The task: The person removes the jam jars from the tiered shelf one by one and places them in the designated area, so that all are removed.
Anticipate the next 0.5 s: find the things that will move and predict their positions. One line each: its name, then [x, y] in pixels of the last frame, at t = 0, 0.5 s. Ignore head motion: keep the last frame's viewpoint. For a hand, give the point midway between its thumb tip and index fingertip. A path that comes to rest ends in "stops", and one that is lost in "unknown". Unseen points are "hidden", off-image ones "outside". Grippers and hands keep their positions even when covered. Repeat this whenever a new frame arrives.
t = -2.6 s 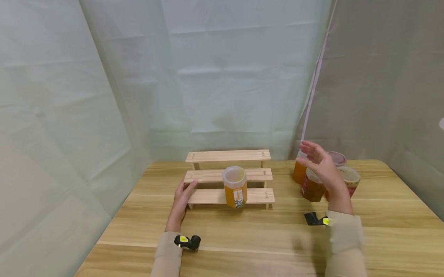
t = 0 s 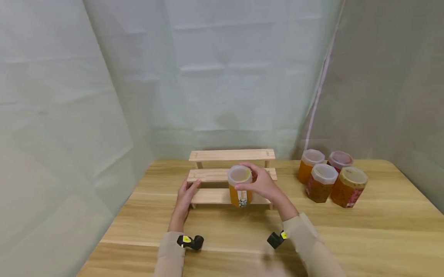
orange jam jar with white label: [240, 186] [249, 179]
right hand: [229, 176] [241, 167]

